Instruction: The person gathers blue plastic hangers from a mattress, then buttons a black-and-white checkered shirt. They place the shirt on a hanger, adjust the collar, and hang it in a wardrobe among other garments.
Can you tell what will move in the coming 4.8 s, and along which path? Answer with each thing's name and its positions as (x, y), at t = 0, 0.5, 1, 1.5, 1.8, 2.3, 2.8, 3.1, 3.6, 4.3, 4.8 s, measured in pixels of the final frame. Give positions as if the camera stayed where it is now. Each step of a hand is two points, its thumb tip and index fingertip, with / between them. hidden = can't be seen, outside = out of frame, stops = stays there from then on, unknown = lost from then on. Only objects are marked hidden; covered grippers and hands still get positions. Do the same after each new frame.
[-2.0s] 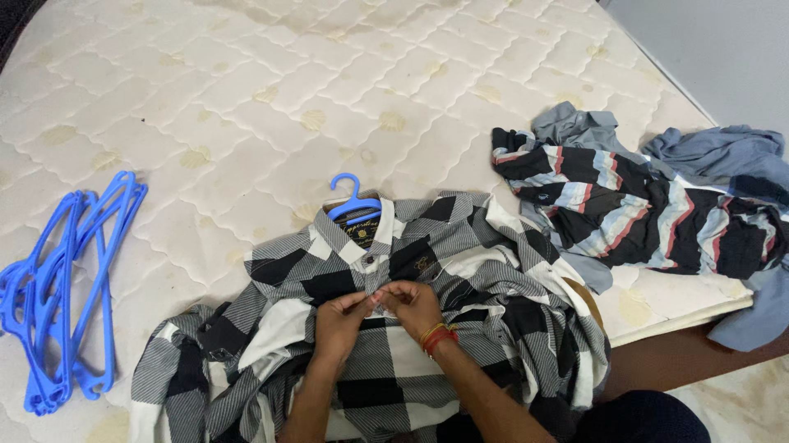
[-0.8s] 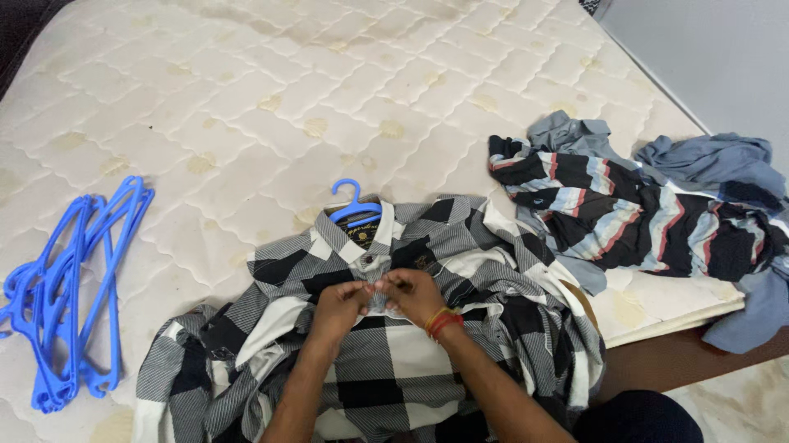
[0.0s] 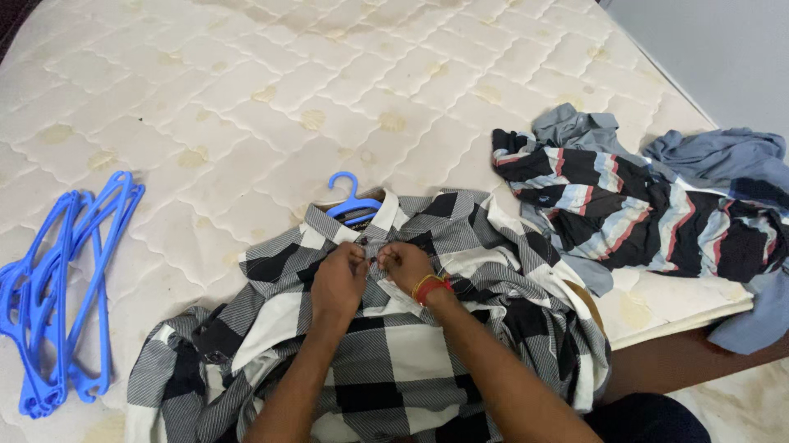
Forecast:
black-and-white checkered shirt: (380, 330) (378, 338) (384, 342) (383, 339) (380, 337) (382, 341) (380, 341) (381, 341) (381, 342) (386, 340) (389, 345)
left hand: (366, 264)/(359, 258) (347, 311)/(342, 310) (367, 296)/(368, 298) (373, 307)/(375, 306) (373, 311)/(374, 308) (369, 313)/(375, 314) (368, 312)/(373, 321) (369, 312)/(373, 322) (370, 311)/(378, 317) (358, 319)/(354, 305) (342, 313)/(344, 306)
right hand: (381, 259)/(378, 259) (403, 308)/(408, 301) (387, 295)/(384, 292) (388, 304)/(383, 299) (387, 304)/(381, 300) (374, 318)/(377, 312) (377, 317)/(379, 315) (378, 314)/(378, 316) (382, 312)/(381, 316) (395, 272)/(398, 270) (418, 304)/(421, 303)

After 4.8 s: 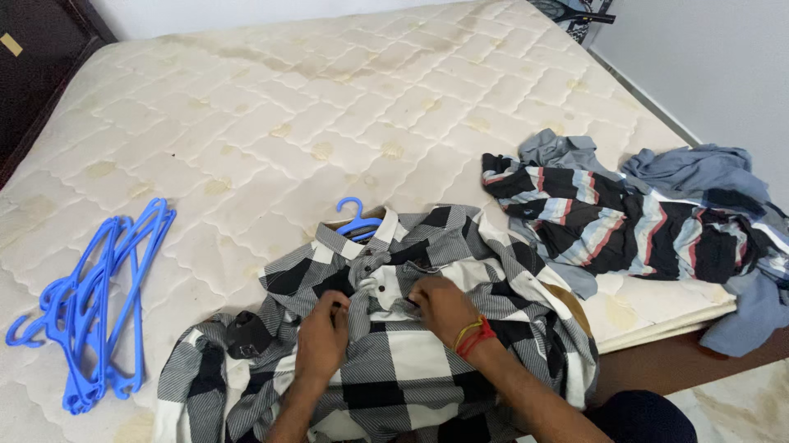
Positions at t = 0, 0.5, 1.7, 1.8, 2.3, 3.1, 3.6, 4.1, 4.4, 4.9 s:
left hand: (344, 309)/(345, 304) (366, 327)/(360, 318) (389, 323)/(380, 337) (389, 323)/(380, 337) (380, 324)/(377, 333) (369, 296)/(366, 290) (372, 284)/(376, 285) (362, 296)/(358, 280) (381, 348)/(375, 337) (373, 338)/(367, 330)
right hand: (413, 300)/(415, 299) (400, 303)/(399, 306) (388, 325)/(394, 312) (388, 327)/(393, 313) (389, 330)/(394, 316) (389, 274)/(395, 268) (377, 336)/(383, 314) (389, 331)/(385, 330) (405, 328)/(409, 317) (411, 324)/(416, 310)

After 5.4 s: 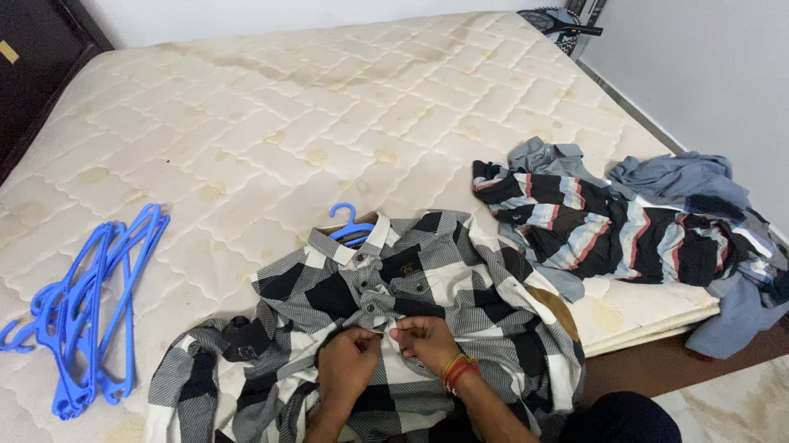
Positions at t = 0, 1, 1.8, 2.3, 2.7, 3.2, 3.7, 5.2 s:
left hand: (376, 339)/(372, 340) (377, 340)/(379, 350) (382, 345)/(383, 351) (387, 306)/(382, 315) (379, 285)/(375, 274) (384, 334)/(375, 329) (389, 343)/(388, 342) (387, 335)/(386, 342)
right hand: (393, 334)/(393, 332) (393, 348)/(391, 338) (384, 346)/(386, 345) (399, 302)/(400, 310) (398, 274)/(399, 274) (394, 320)/(402, 322) (411, 331)/(411, 323) (396, 340)/(396, 344)

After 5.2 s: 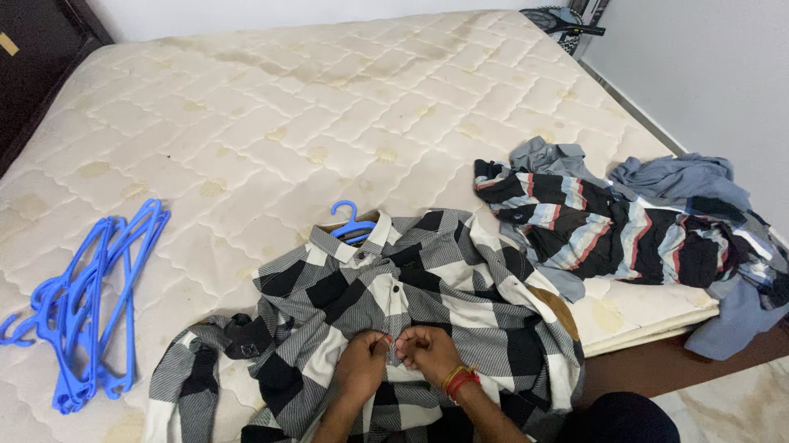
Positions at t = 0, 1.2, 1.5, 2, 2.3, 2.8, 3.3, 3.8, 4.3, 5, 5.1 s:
left hand: (387, 338)/(386, 345) (371, 339)/(370, 342) (368, 346)/(362, 339) (377, 374)/(368, 372) (378, 372)/(373, 371) (388, 373)/(382, 374) (393, 363)/(394, 360) (399, 369)/(399, 369) stops
right hand: (396, 343)/(396, 347) (411, 341)/(413, 339) (418, 337)/(416, 338) (420, 358)/(408, 346) (411, 375)/(408, 351) (410, 350)/(413, 346) (412, 356)/(403, 355) (413, 361)/(406, 354) (410, 373)/(403, 360) stops

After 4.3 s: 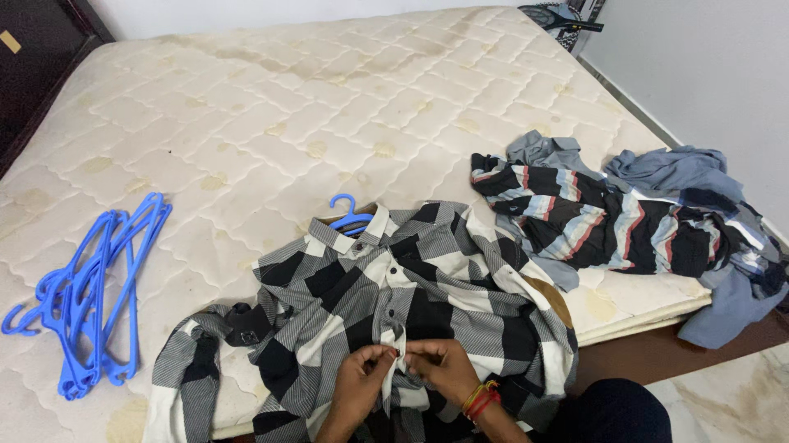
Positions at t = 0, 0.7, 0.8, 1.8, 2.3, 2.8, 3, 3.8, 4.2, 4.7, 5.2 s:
left hand: (392, 356)/(395, 354) (393, 357)/(396, 356) (390, 359)/(397, 358) (392, 360)/(397, 360) (395, 361)/(390, 354) (395, 362)/(395, 360) (395, 367)/(395, 361) (393, 360)/(395, 363) (392, 346)/(394, 343) (387, 339)/(396, 345) (381, 322)/(384, 320)
right hand: (407, 362)/(400, 349) (402, 360)/(400, 351) (402, 361)/(399, 352) (404, 352)/(401, 357) (403, 350)/(399, 355) (400, 355)/(398, 359) (398, 358)/(397, 360) (399, 352)/(396, 354) (400, 336)/(400, 352) (410, 319)/(412, 319) (383, 373)/(392, 336)

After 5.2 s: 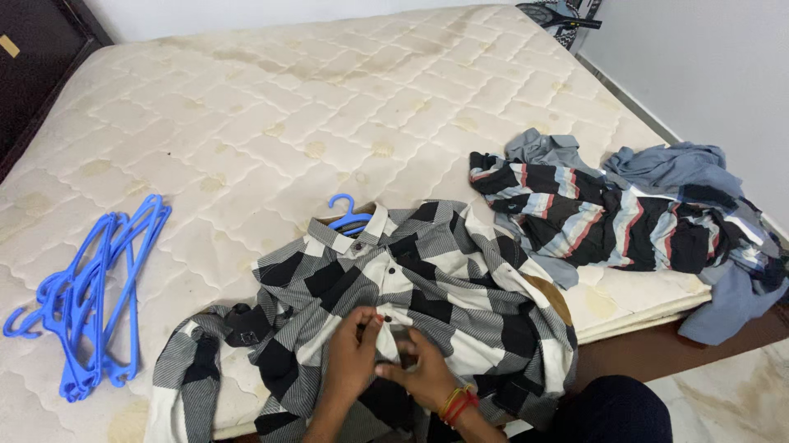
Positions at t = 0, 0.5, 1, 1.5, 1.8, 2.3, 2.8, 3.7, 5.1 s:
black-and-white checkered shirt: (385, 327) (384, 327) (382, 326) (382, 321) (386, 321) (367, 295) (369, 285) (353, 175) (350, 218)
blue plastic hanger: (350, 218) (350, 218) (350, 218) (350, 218) (350, 218) (352, 221) (346, 209) outside (321, 33)
left hand: (379, 320)/(382, 318) (385, 327)/(366, 309) (330, 309)/(337, 304) (345, 381)/(357, 374) (336, 410)/(341, 415) (298, 251)/(279, 238) (295, 256)/(300, 228) outside (208, 108)/(159, 109)
right hand: (381, 370)/(390, 334) (402, 331)/(400, 324) (438, 304)/(431, 291) (421, 362)/(416, 359) (429, 368)/(426, 372) (411, 227)/(410, 220) (404, 222)/(399, 213) outside (426, 86)/(470, 91)

